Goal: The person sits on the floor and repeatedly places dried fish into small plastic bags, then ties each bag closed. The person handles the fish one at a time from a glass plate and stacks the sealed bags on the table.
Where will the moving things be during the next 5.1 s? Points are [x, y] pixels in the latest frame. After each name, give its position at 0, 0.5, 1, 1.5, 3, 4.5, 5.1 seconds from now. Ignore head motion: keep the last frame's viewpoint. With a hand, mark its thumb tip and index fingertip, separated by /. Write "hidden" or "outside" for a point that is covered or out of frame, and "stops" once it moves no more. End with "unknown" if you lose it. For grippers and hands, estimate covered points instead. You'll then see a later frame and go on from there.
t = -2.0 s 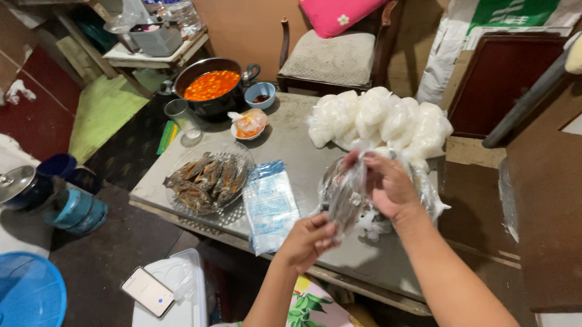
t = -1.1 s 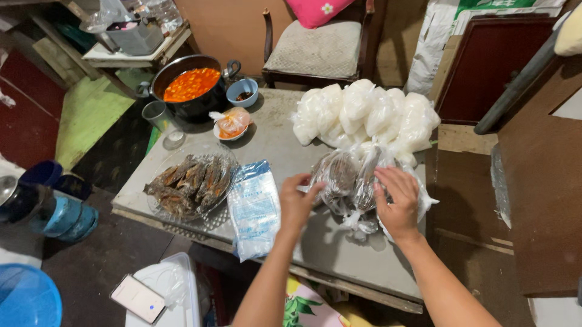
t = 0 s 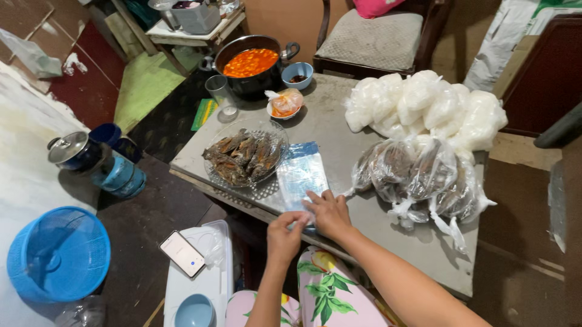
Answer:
small clear plastic bag: [301, 204] [250, 240] [268, 246] [282, 267] [274, 236] [231, 235] [265, 248]
left hand: [304, 218]/[305, 216] [204, 197]/[212, 198] [238, 206]/[244, 203] [279, 250]/[272, 225] [268, 246]/[266, 258] [210, 240]/[223, 225] [282, 242]/[281, 229]
right hand: [311, 218]/[304, 202] [309, 220]/[308, 201] [275, 224]/[274, 226] [279, 241]/[284, 238] [305, 198]/[302, 203] [258, 256]/[257, 254] [230, 297]/[221, 295]

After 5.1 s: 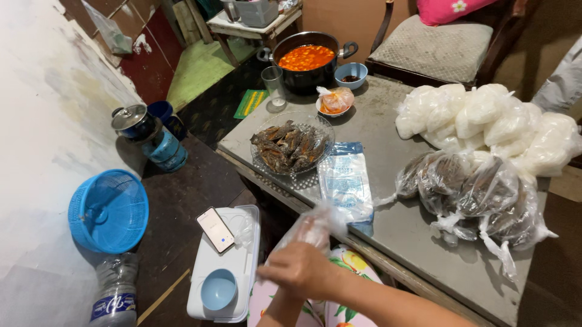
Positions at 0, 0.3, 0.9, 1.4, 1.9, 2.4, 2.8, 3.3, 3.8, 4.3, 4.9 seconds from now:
small clear plastic bag: [307, 233] [287, 236] [275, 228] [278, 227] [283, 211] [273, 164] [283, 154] [290, 152] [288, 155] [283, 162] [289, 182]
brown dried fish: hidden hidden hidden hidden hidden hidden hidden hidden hidden [308, 142] [312, 126]
left hand: [321, 231]/[320, 219] [299, 213]/[301, 198] [267, 201]/[275, 192] [271, 194]/[283, 184] [281, 164]/[290, 160] [297, 151]/[288, 138] [302, 139]/[290, 138] [306, 143]/[299, 142] [304, 147]/[297, 145] [302, 149]/[295, 148] [296, 139]/[301, 139]
right hand: [273, 270]/[266, 266] [277, 278]/[270, 252] [303, 278]/[309, 275] [306, 231]/[305, 233] [300, 225]/[303, 229] [345, 215]/[347, 219] [350, 216]/[352, 219] [353, 213]/[354, 216] [349, 217]/[349, 220] [341, 220]/[342, 223] [316, 203]/[299, 215]

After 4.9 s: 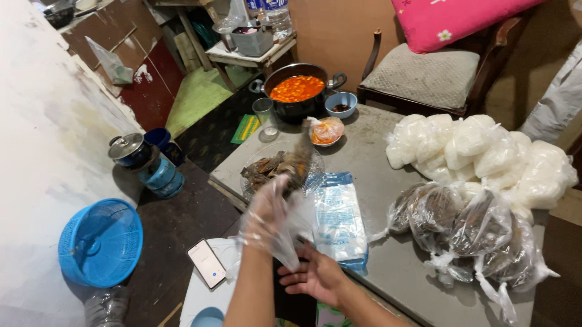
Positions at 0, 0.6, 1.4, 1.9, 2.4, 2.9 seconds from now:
small clear plastic bag: [276, 223] [293, 260] [301, 244] [306, 206] [328, 228] [309, 244]
brown dried fish: [298, 163] [332, 212] [309, 227] [298, 219] [310, 246] [331, 262]
left hand: [282, 178]/[288, 177] [320, 250]/[319, 229] [278, 246]/[281, 229] [285, 251]/[287, 239] [307, 262]/[278, 232] [271, 238]/[269, 228]
right hand: [305, 244]/[288, 257] [312, 228]/[306, 233] [332, 216]/[329, 216] [373, 185]/[371, 173] [323, 244]/[320, 238] [328, 243]/[322, 233]

